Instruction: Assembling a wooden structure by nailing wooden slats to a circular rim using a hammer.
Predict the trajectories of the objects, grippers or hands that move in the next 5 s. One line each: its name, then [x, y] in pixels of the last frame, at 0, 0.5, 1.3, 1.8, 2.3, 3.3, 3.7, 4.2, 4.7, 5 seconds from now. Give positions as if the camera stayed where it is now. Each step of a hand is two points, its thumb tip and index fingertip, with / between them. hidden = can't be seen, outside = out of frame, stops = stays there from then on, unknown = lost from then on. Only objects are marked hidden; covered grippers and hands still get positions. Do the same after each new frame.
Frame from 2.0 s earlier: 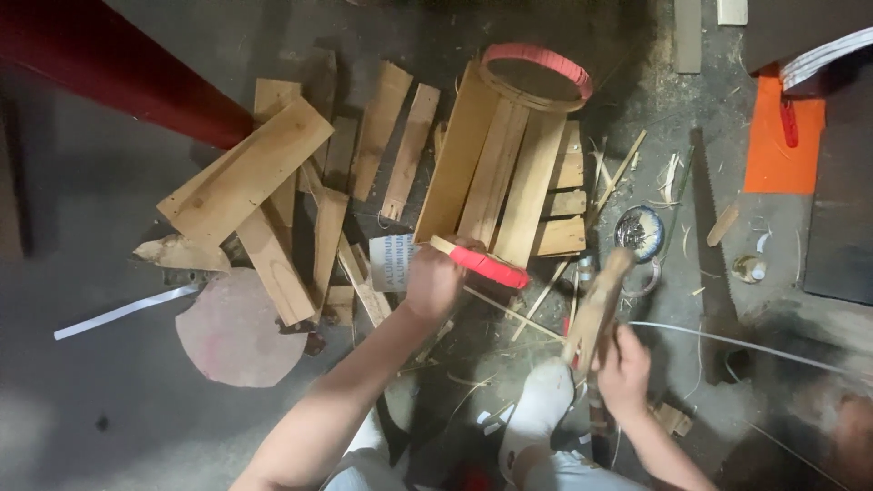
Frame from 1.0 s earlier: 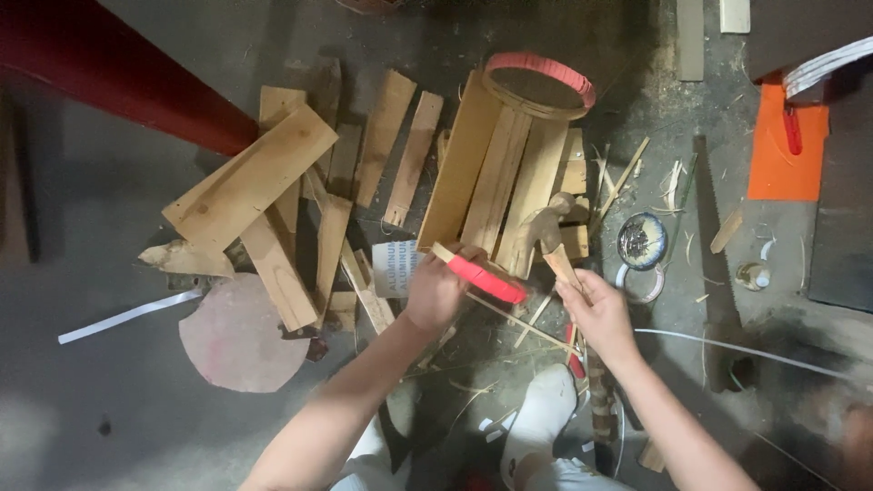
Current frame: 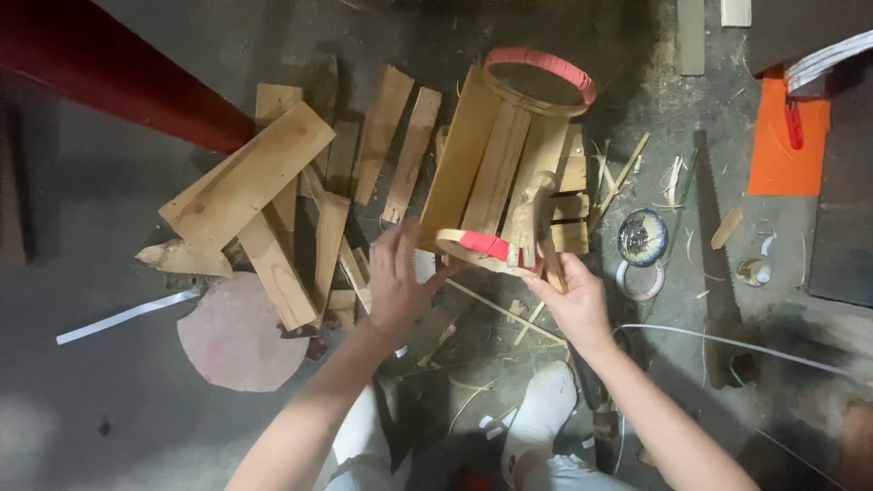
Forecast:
claw hammer: [546, 252] [549, 252] [553, 254] [612, 332] [518, 306] [531, 297] [539, 298] [524, 294] [530, 297] [534, 302]
left hand: [461, 269]/[419, 218] [475, 265]/[463, 237] [475, 258]/[463, 241] [472, 259]/[464, 242] [473, 260]/[466, 242] [474, 259]/[466, 243] [472, 258]/[464, 244] stops
right hand: [527, 285]/[539, 269] [529, 282]/[541, 270] [530, 285]/[546, 265] [604, 353]/[607, 333] [521, 323]/[526, 301] [525, 312]/[535, 292] [534, 315]/[542, 298] [521, 306]/[527, 289] [525, 307]/[531, 294] [533, 314]/[541, 295]

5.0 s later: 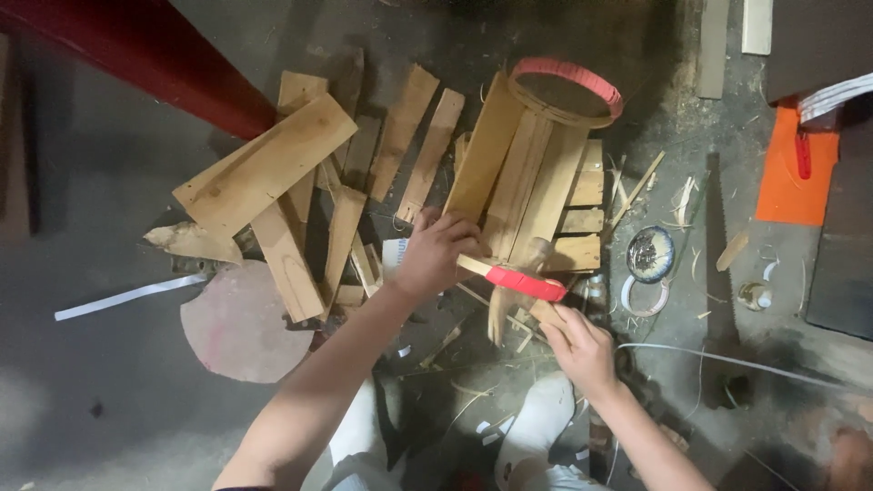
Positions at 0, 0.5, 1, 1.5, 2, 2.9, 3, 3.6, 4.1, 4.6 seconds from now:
claw hammer: [543, 311] [542, 311] [536, 308] [520, 370] [529, 380] [537, 311] [540, 312] [532, 317] [516, 370] [528, 375]
left hand: [485, 261]/[474, 253] [488, 259]/[474, 254] [483, 267]/[476, 257] [456, 267]/[482, 252] [463, 276]/[483, 254] [483, 264]/[471, 254] [487, 257]/[471, 258] [485, 270]/[474, 257] [463, 271]/[484, 246] [483, 263]/[481, 250]
right hand: [541, 322]/[550, 304] [540, 321]/[547, 302] [534, 316]/[535, 305] [515, 374]/[518, 358] [523, 384]/[527, 366] [537, 321]/[543, 313] [535, 318]/[544, 310] [531, 327]/[539, 320] [506, 374]/[510, 359] [543, 294]/[544, 273]

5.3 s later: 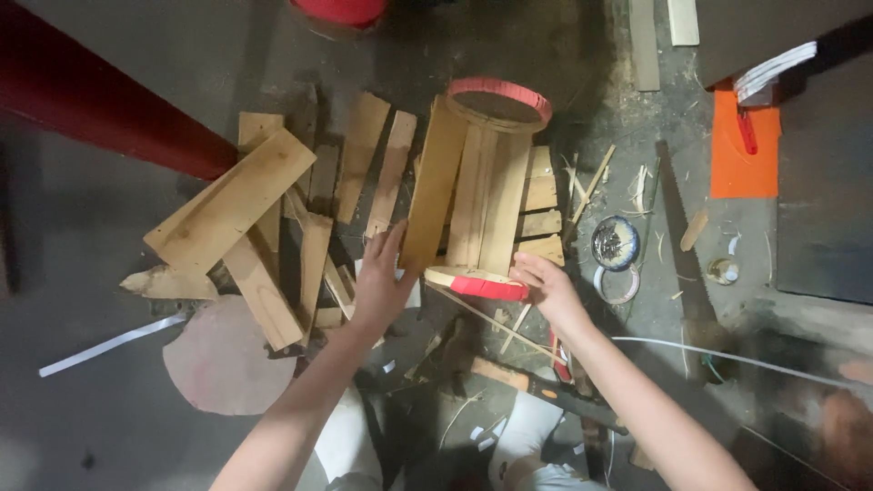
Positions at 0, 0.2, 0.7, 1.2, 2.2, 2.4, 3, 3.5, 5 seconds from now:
left hand: [411, 263]/[404, 220] [416, 263]/[410, 227] [427, 265]/[421, 227] [431, 281]/[424, 234] [450, 280]/[423, 237] [457, 285]/[431, 241] [448, 295]/[426, 238] [446, 287]/[423, 232] [445, 285]/[413, 232]
right hand: [515, 272]/[522, 253] [511, 268]/[519, 256] [513, 263]/[520, 251] [516, 262]/[522, 252] [519, 263]/[525, 246] [518, 264]/[522, 245] [518, 265]/[521, 247] [499, 260]/[501, 248] [494, 265]/[503, 238]

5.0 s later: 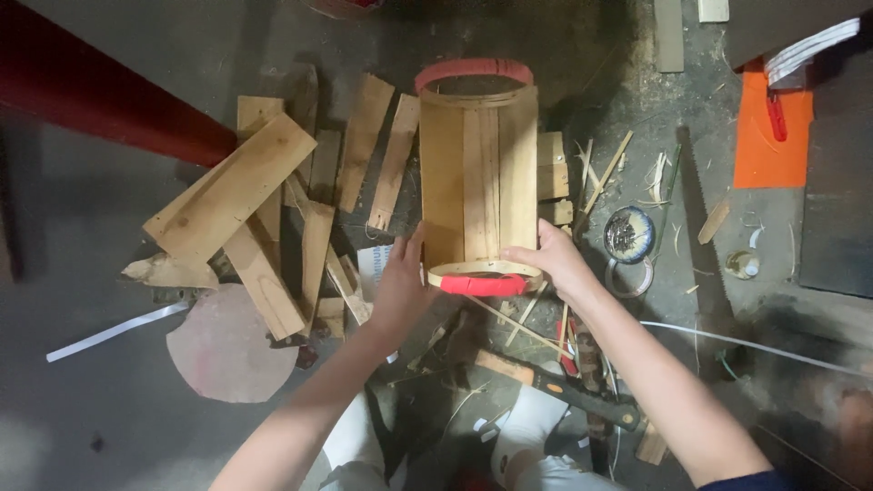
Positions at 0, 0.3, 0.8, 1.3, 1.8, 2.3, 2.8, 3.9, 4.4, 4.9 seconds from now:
left hand: [452, 279]/[420, 224] [464, 278]/[428, 227] [450, 275]/[441, 267] [453, 268]/[444, 267] [466, 273]/[452, 276] [465, 271]/[453, 274] [464, 272]/[454, 274] [465, 270]/[462, 268] [462, 273]/[462, 271] [468, 267]/[464, 265]
right hand: [503, 259]/[513, 231] [512, 254]/[521, 226] [512, 250]/[520, 223] [520, 242]/[524, 218] [537, 242]/[541, 219] [542, 228]/[539, 219] [544, 226]/[537, 221] [554, 231]/[546, 226] [583, 371]/[582, 360] [635, 257]/[640, 254]

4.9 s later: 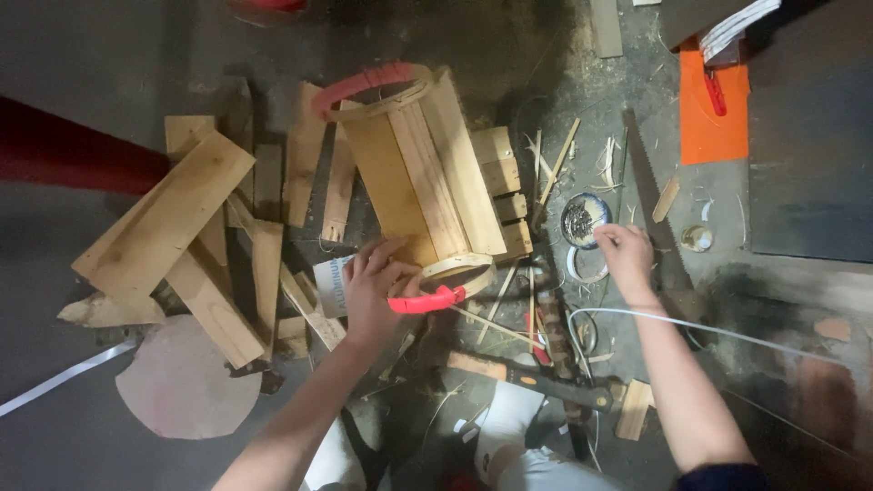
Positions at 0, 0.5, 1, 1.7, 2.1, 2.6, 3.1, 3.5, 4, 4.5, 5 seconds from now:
small metal nail: hidden hidden hidden [595, 218] [591, 224] [619, 228] [550, 366] [469, 314] hidden hidden hidden
right hand: [594, 237]/[598, 234] [601, 230]/[601, 225] [574, 220]/[584, 212] [598, 219]/[598, 217] [592, 225]/[593, 220] [624, 222]/[629, 215] [556, 378]/[556, 362] [472, 321]/[472, 311] [447, 284]/[444, 295] [431, 275]/[431, 273] [432, 278]/[428, 278]

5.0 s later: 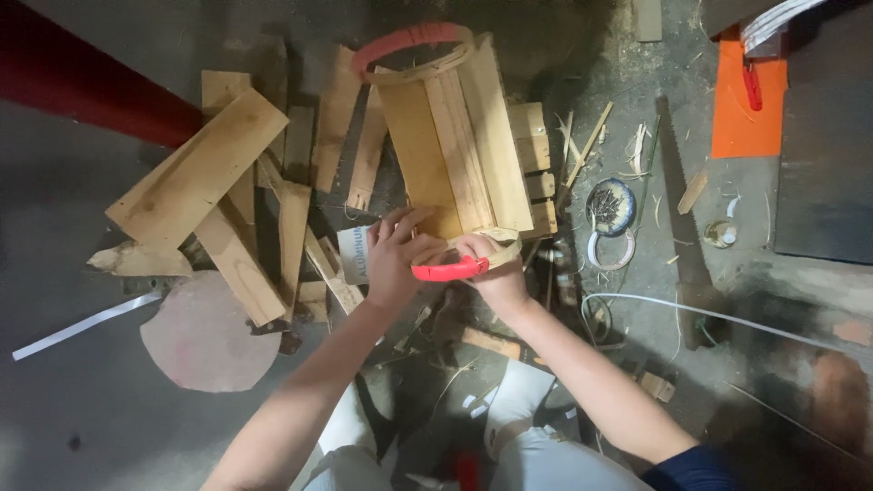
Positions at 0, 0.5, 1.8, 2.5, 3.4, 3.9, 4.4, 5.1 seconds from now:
claw hammer: [509, 349] [509, 349] [501, 353] [502, 284] stops
right hand: [458, 248]/[454, 249] [455, 250]/[452, 252] [496, 359]/[498, 348] [499, 296]/[509, 282] [500, 290]/[509, 281] stops

